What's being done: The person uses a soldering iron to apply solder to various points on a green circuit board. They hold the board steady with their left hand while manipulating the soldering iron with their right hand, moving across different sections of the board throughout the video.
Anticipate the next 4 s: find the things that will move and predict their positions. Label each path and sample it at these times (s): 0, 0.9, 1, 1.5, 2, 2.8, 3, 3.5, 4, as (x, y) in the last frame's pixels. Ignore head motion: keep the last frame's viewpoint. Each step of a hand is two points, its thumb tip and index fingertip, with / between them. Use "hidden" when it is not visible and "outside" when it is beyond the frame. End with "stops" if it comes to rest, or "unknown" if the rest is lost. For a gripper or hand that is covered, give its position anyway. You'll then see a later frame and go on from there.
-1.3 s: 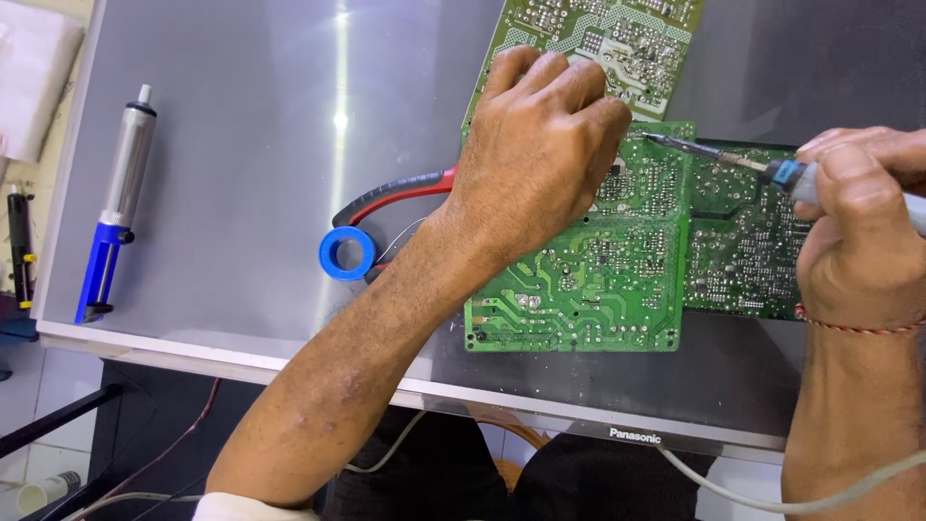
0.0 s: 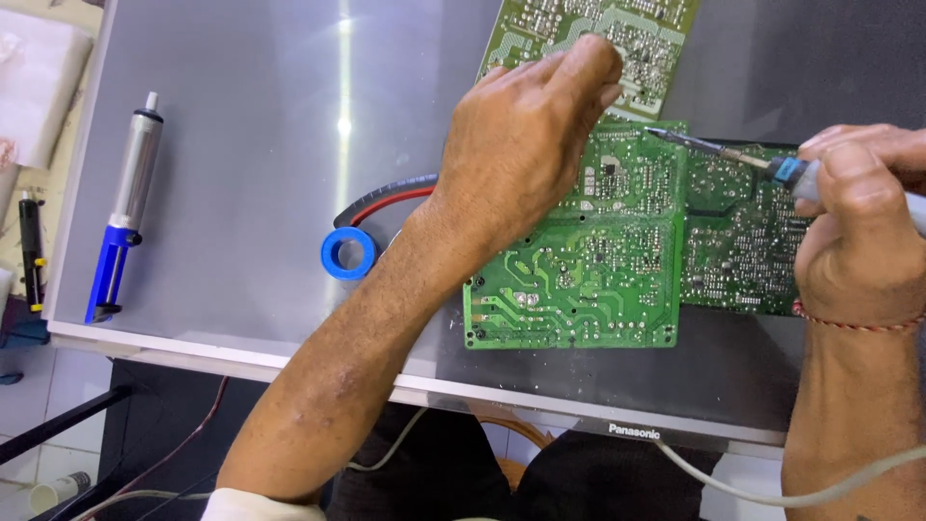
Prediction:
soldering iron with blue-grey handle: (793, 172) (806, 146) (802, 146) (780, 178) (775, 169) (768, 172) stops
thin solder wire: hidden hidden (533, 19) (601, 113) (614, 131) stops
left hand: (609, 83)/(598, 92) (564, 64)/(581, 16) (538, 36)/outside (588, 104)/(584, 103) (606, 113)/(595, 105) (592, 103)/(585, 106) (598, 103)/(586, 104) (599, 106)/(590, 106) (600, 109)/(587, 112)
right hand: (842, 163)/(832, 187) (852, 150)/(832, 140) (846, 148)/(834, 133) (819, 174)/(816, 180) (819, 165)/(818, 173) (813, 165)/(808, 171) (807, 171)/(809, 177) stops

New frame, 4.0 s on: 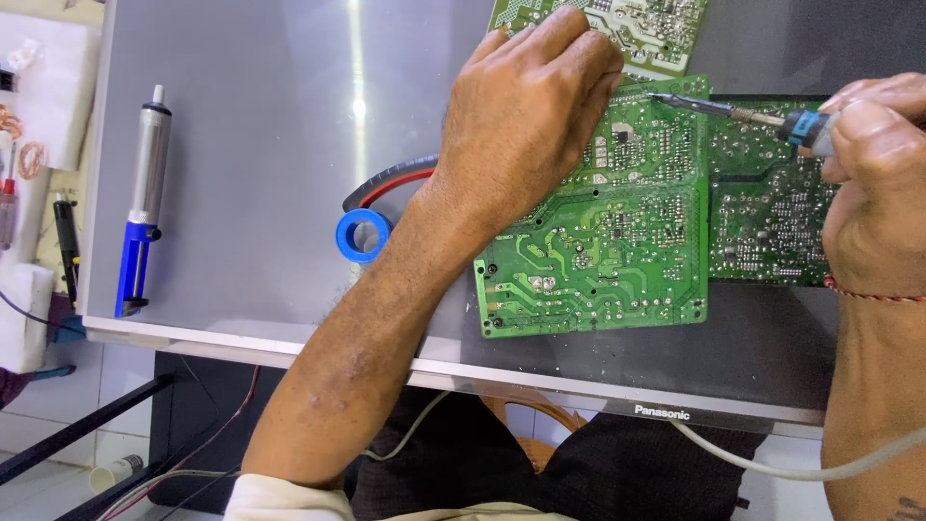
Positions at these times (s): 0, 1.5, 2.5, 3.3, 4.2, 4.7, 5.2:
right hand: (860, 127)/(860, 125) (853, 131)/(853, 139) (844, 133)/(842, 147) (843, 130)/(847, 138) (841, 132)/(848, 131) (846, 130)/(850, 134) (853, 130)/(856, 127)

